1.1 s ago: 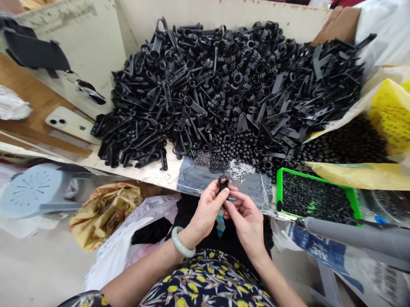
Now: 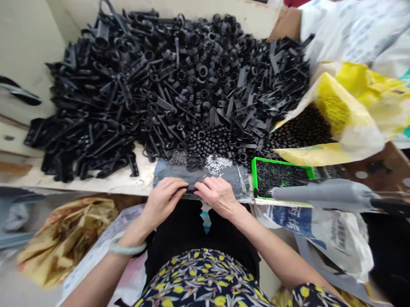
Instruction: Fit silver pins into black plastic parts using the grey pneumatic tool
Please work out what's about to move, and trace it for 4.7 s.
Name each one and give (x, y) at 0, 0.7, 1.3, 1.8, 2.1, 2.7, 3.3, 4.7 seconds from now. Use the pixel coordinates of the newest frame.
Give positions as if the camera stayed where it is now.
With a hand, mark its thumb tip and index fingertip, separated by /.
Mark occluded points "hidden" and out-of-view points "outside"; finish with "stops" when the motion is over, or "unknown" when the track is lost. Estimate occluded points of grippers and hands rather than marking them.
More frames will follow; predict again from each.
black plastic lever with ring end: (191, 188) hidden hidden (202, 182) (202, 182) (202, 185) stops
small silver pin: hidden hidden (221, 174) (218, 179) stops
left hand: (182, 191)/(186, 188) (208, 187)/(211, 184) (203, 178)/(211, 172) (214, 158)/(213, 162) (205, 169)/(212, 163) (206, 183)/(209, 177) (204, 184)/(209, 181) (209, 186)/(211, 183)
right hand: (195, 192)/(195, 189) (222, 174)/(222, 177) (224, 174)/(223, 177) (221, 180)/(219, 182) stops

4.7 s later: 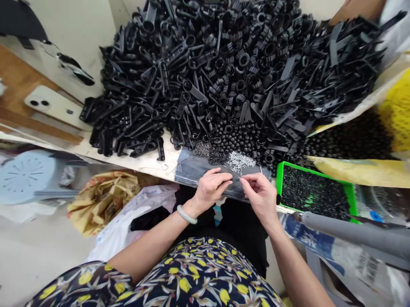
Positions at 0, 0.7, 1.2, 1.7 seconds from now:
grey pneumatic tool: (359, 235) (359, 235) (359, 235) (358, 211)
small silver pin: (240, 177) (231, 177) hidden hidden
right hand: (242, 180)/(241, 180) (236, 182)/(227, 179) (285, 230)/(284, 224) (295, 187)/(305, 179)

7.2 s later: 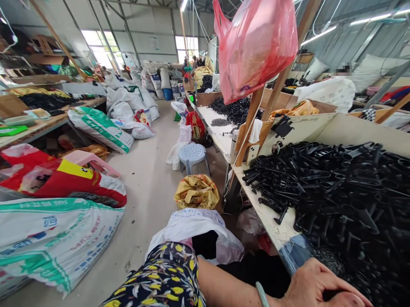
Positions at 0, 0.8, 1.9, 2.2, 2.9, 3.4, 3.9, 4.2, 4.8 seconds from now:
black plastic lever with ring end: (282, 214) (282, 214) (282, 214) (282, 214) (282, 214) (282, 211) (304, 249) (298, 248) outside
left hand: outside/(370, 301) (313, 274)/(305, 275) (211, 234)/(213, 222) (242, 230)/(241, 231) (250, 208)/(247, 208) (287, 222)/(276, 218) (309, 251)/(297, 248) (303, 251)/(300, 239) outside

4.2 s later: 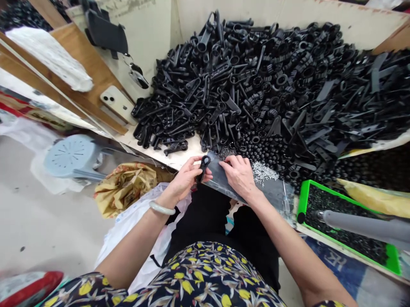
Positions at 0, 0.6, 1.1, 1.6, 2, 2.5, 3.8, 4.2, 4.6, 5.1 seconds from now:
black plastic lever with ring end: (202, 169) (246, 188) (237, 188) stops
small black plastic button: hidden hidden hidden hidden (229, 164) (235, 171) (248, 189) (248, 190) (245, 190) (248, 196)
tiny metal spring: hidden hidden hidden hidden (227, 162) (226, 165) (246, 189) (246, 189) (243, 189) (246, 195)
left hand: (204, 170)/(204, 158) (243, 190)/(252, 185) (221, 167)/(225, 163) (225, 167)/(225, 168) (225, 163)/(224, 165) (224, 165)/(224, 168) (251, 187)/(246, 194) (249, 185)/(246, 192) (247, 186)/(244, 194) (252, 194)/(247, 199)
right hand: (226, 166)/(219, 162) (257, 175)/(252, 171) (237, 170)/(235, 168) (235, 171)/(234, 171) (231, 164)/(229, 167) (238, 171)/(239, 174) (249, 191)/(247, 189) (250, 192)/(249, 192) (250, 192)/(245, 192) (250, 197)/(247, 196)

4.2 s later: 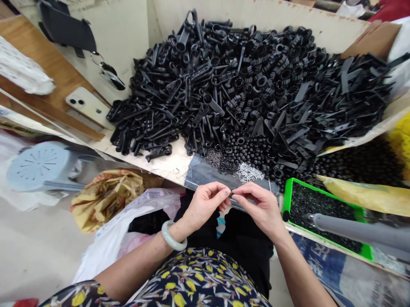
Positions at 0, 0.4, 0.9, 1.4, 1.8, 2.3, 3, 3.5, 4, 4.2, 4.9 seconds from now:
black plastic lever with ring end: (223, 192) (223, 192) (223, 192) (223, 192) (223, 192) (223, 192) (231, 188) (230, 195) (228, 197) stops
small black plastic button: (232, 194) (230, 194) (232, 200) (230, 193) (230, 194) (241, 212) (246, 212) (237, 204) hidden hidden hidden
left hand: (232, 190)/(230, 196) (231, 190)/(229, 198) (235, 199)/(232, 204) (232, 194)/(226, 202) (234, 196)/(230, 201) (242, 211)/(240, 215) (234, 194)/(232, 192) (242, 199)/(235, 195) (238, 205)/(237, 201) (237, 205)/(236, 202) (233, 206)/(235, 202)
right hand: (235, 196)/(233, 196) (234, 196)/(230, 196) (234, 201)/(231, 201) (234, 200)/(229, 191) (235, 200)/(230, 194) (241, 215)/(240, 210) (248, 216)/(246, 213) (241, 207)/(239, 204) (235, 204)/(230, 198) stops

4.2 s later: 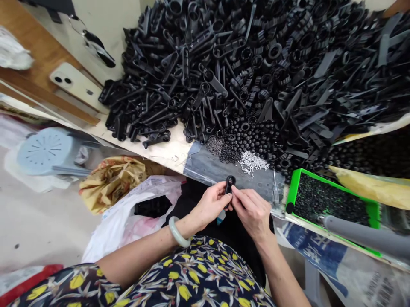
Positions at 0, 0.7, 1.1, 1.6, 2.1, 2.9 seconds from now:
black plastic lever with ring end: (229, 188) (223, 188) (219, 189) stops
left hand: (238, 195)/(237, 192) (234, 196)/(236, 192) (232, 195)/(236, 192) (230, 195)/(235, 191) stops

